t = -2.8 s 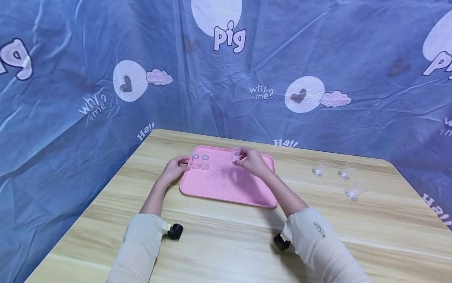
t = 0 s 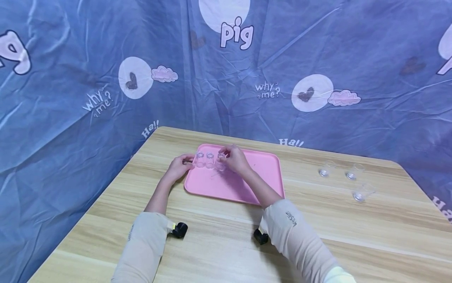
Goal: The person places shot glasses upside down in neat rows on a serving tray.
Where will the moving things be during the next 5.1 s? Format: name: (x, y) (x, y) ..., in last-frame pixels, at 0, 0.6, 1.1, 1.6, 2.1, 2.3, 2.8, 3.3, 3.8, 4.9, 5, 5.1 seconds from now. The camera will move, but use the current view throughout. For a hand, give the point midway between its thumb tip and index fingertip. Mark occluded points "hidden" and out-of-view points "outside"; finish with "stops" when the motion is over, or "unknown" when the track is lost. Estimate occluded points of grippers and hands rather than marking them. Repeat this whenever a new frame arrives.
right hand: (223, 157) (223, 155) (246, 149) (286, 144) (325, 148) (335, 150) (341, 160) (339, 168) (335, 173) (333, 175) stops

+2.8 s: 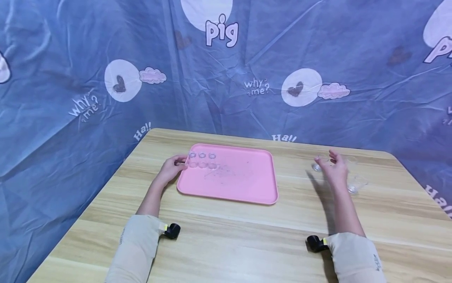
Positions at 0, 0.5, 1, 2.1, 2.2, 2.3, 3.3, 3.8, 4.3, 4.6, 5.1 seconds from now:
clear shot glass: (318, 164) (318, 164) (319, 165) (318, 166) (318, 166) (318, 166) (314, 160) (305, 154) (294, 149) (286, 146) (269, 143)
right hand: (332, 154) (331, 162) (328, 167) (325, 169) (325, 169) (325, 169) (318, 164) (310, 159) (299, 153) (291, 150) (273, 149)

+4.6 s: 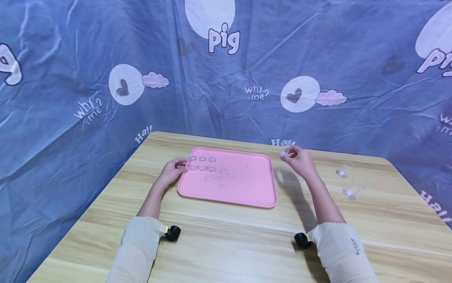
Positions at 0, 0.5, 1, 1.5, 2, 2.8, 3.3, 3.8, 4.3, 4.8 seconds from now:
clear shot glass: (285, 150) (268, 146) (252, 146) (237, 153) (231, 156) (226, 163) stops
right hand: (290, 154) (273, 153) (256, 154) (243, 156) (240, 157) (229, 160) (225, 162) (224, 161) (227, 157) (260, 150)

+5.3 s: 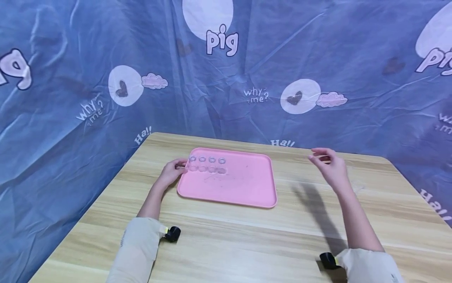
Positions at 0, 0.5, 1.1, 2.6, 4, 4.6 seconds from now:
clear shot glass: (350, 194) (350, 194) (350, 194) (353, 189) (334, 180) (319, 171)
right hand: (317, 154) (350, 164) (357, 177) (357, 191) (338, 180) (321, 174)

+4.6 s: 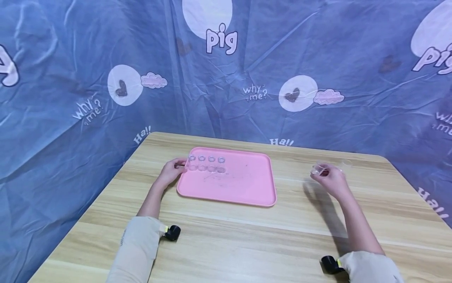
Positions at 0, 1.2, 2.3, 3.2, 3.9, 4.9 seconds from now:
clear shot glass: (318, 169) (280, 159) (252, 155) (242, 158) (240, 160) (233, 165)
right hand: (320, 173) (283, 163) (254, 157) (251, 160) (248, 156) (235, 160)

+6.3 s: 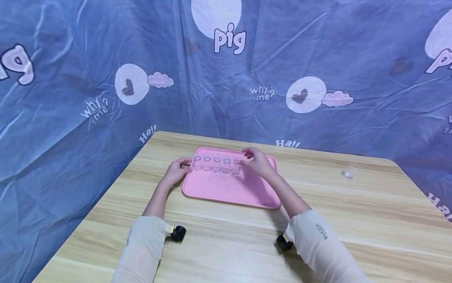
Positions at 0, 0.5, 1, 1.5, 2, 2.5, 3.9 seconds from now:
right hand: (245, 157) (285, 150) (331, 149) (367, 161) (366, 170) (360, 173) (351, 172)

